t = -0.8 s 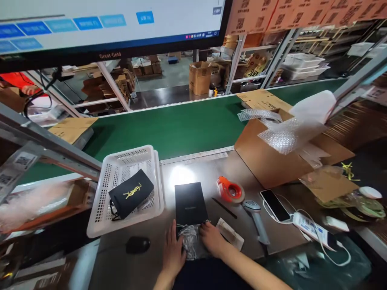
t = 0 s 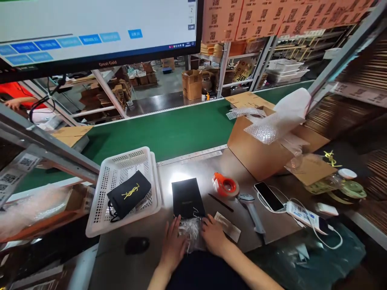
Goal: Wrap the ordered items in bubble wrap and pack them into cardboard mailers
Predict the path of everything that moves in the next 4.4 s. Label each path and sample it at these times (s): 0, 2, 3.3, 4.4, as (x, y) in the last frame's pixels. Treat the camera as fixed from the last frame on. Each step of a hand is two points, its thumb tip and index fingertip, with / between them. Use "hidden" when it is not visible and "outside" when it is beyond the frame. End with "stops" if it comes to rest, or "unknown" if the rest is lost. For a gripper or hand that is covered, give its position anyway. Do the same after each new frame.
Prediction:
black gift box with gold logo: (189, 214) (190, 172) stops
bubble wrap padding: (192, 233) (189, 176) stops
narrow bubble wrap sheet: (270, 127) (278, 119) (182, 246) (191, 250)
small beige product box: (228, 227) (228, 227) (228, 227) (183, 211)
left hand: (182, 239)/(185, 239) (204, 188)/(197, 178) unknown
right hand: (204, 239)/(201, 238) (294, 121)/(284, 121) (197, 196)/(200, 202) (186, 224)/(183, 211)

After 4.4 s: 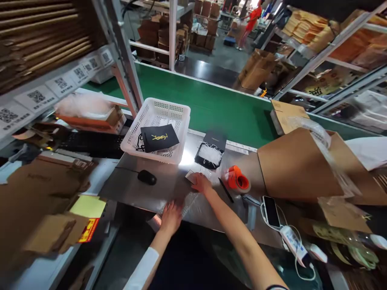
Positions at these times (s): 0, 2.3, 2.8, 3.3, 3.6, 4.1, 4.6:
narrow bubble wrap sheet: (186, 206) (324, 136) (341, 127) stops
bubble wrap sheet: hidden hidden hidden (243, 202) (206, 197) (189, 210) (184, 205)
small beige product box: (193, 177) hidden hidden hidden (224, 201) stops
left hand: (176, 215)/(183, 204) (385, 184)/(381, 186) outside (233, 198)/(221, 198) (206, 207)/(200, 207) (189, 209)/(186, 209) (165, 228)/(168, 213)

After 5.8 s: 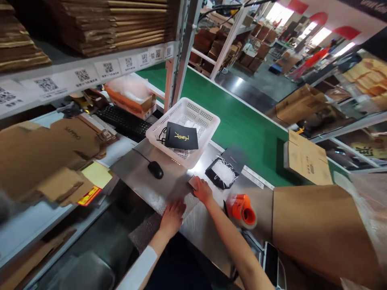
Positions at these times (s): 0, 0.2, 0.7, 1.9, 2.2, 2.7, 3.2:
bubble wrap sheet: (172, 212) (172, 213) (185, 203) (184, 208) (166, 214) (176, 207) (174, 207)
small beige product box: (195, 184) (196, 183) (205, 187) (194, 192) (186, 194) (185, 191) (183, 195)
left hand: (181, 218)/(185, 205) (180, 218)/(185, 205) (192, 188)/(199, 181) (175, 204)/(185, 197) (174, 216)/(180, 205) (183, 216)/(184, 201) (183, 218)/(183, 202)
right hand: (195, 191)/(196, 177) (194, 192)/(199, 177) (201, 187)/(205, 186) (192, 212)/(189, 202) (188, 205)/(187, 200) (188, 199)/(187, 190) (186, 207)/(183, 200)

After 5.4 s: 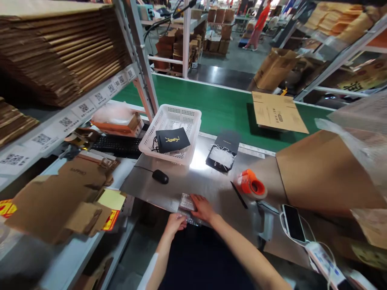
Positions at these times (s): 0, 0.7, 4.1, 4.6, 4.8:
bubble wrap sheet: (189, 209) (197, 204) (236, 205) (226, 190) (224, 190)
small beige product box: (189, 204) (196, 202) (235, 203) (226, 189) (224, 188)
orange tape dispenser: (252, 184) (252, 184) (257, 198) (263, 187) (263, 187)
right hand: (193, 214)/(189, 196) (194, 206)/(192, 199) (256, 198)/(258, 198) (251, 190)/(244, 182) (222, 196)/(222, 183)

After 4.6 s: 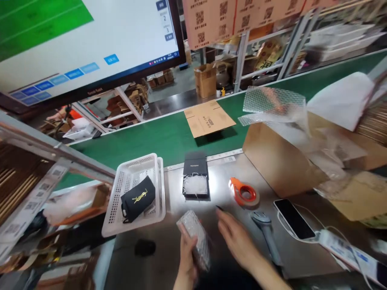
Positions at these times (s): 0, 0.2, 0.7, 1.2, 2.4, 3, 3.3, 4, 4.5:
bubble wrap sheet: (195, 238) (196, 236) (187, 180) (191, 187) (196, 188) (192, 188) stops
small beige product box: (194, 236) (195, 234) (187, 180) (191, 187) (196, 188) (192, 188) stops
left hand: (195, 235)/(192, 221) (190, 231)/(191, 221) (184, 191)/(181, 188) (188, 196)/(186, 192) (182, 191)/(186, 188) (193, 204)/(197, 199) (193, 204)/(198, 200) (195, 206)/(197, 199) (192, 208)/(195, 200)
right hand: (219, 221)/(214, 211) (192, 249)/(195, 224) (194, 187)/(192, 175) (199, 194)/(193, 180) (208, 207)/(201, 200) (201, 190)/(196, 184) (199, 192)/(196, 185) (197, 176)/(199, 179) (198, 192)/(194, 185)

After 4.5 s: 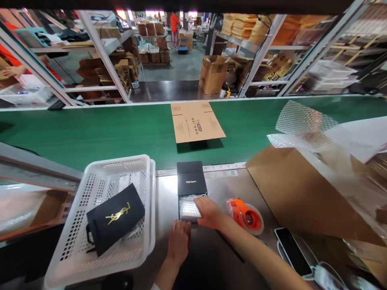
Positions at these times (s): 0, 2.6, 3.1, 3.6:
black gift box with gold logo: (192, 190) (191, 214) (193, 225) (191, 220)
left hand: (186, 231)/(191, 221) (177, 223)/(176, 226) (172, 236)/(171, 225) (175, 225)/(172, 223)
right hand: (199, 215)/(193, 204) (210, 196)/(200, 196) (201, 221)/(200, 201) (201, 232)/(201, 207)

